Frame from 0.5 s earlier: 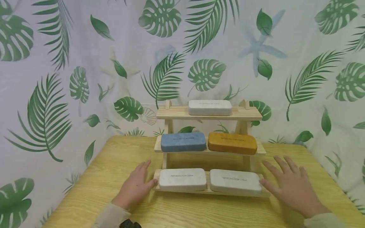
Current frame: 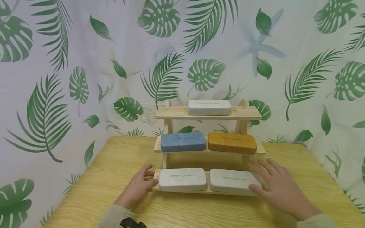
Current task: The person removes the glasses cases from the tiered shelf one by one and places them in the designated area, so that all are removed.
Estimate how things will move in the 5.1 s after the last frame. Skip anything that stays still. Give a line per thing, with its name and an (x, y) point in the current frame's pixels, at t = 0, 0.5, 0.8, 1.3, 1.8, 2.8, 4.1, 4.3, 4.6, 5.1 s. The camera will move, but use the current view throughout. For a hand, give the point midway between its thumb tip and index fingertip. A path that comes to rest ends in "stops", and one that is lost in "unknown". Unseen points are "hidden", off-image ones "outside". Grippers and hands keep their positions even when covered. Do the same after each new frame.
white glasses case: (236, 181) (236, 181) (236, 181) (235, 180) (236, 181) (243, 183) (282, 173) (286, 172) (284, 170) (283, 163)
right hand: (248, 170) (234, 172) (229, 173) (226, 173) (225, 175) (233, 177) (274, 168) (276, 167) (276, 165) (273, 158)

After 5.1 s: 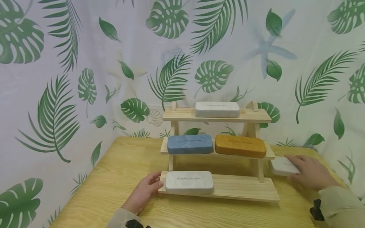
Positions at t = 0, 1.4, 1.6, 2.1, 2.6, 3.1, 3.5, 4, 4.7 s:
right hand: (282, 161) (280, 159) (281, 159) (279, 158) (280, 157) (274, 157) (266, 158) (255, 160) (227, 170)

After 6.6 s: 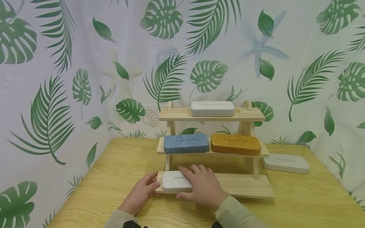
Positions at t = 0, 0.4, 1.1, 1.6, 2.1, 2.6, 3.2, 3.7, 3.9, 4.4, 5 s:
white glasses case: (186, 182) (186, 182) (188, 184) (201, 181) (222, 178) (236, 179) (256, 179) (275, 175) (280, 174) (288, 173) (291, 173)
right hand: (184, 175) (185, 175) (186, 178) (199, 177) (217, 174) (229, 174) (248, 173) (266, 170) (271, 169) (279, 169) (281, 169)

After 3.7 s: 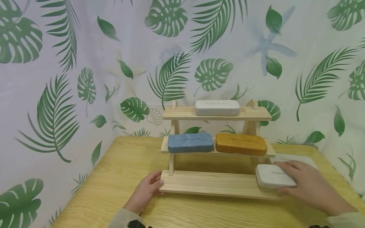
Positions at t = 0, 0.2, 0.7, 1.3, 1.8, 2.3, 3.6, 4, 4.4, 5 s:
white glasses case: (281, 177) (287, 175) (295, 175) (298, 175) (298, 176) (297, 175) (291, 167) stops
right hand: (272, 171) (278, 170) (285, 170) (287, 170) (287, 170) (287, 169) (281, 161) (279, 158) (278, 156) (273, 154)

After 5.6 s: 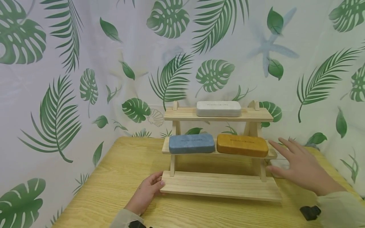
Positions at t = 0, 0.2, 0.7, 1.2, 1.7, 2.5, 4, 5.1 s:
orange glasses case: (242, 145) (242, 145) (242, 145) (242, 145) (242, 145) (242, 144) (256, 149) (285, 162)
right hand: (267, 150) (264, 149) (255, 148) (244, 146) (235, 143) (231, 142) (244, 145) (273, 158)

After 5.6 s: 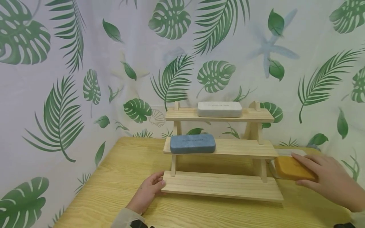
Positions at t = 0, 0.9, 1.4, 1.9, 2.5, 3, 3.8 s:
orange glasses case: (301, 169) (306, 184) (300, 182) stops
right hand: (288, 164) (292, 178) (287, 176) (286, 174) (283, 171) (282, 166) (274, 160)

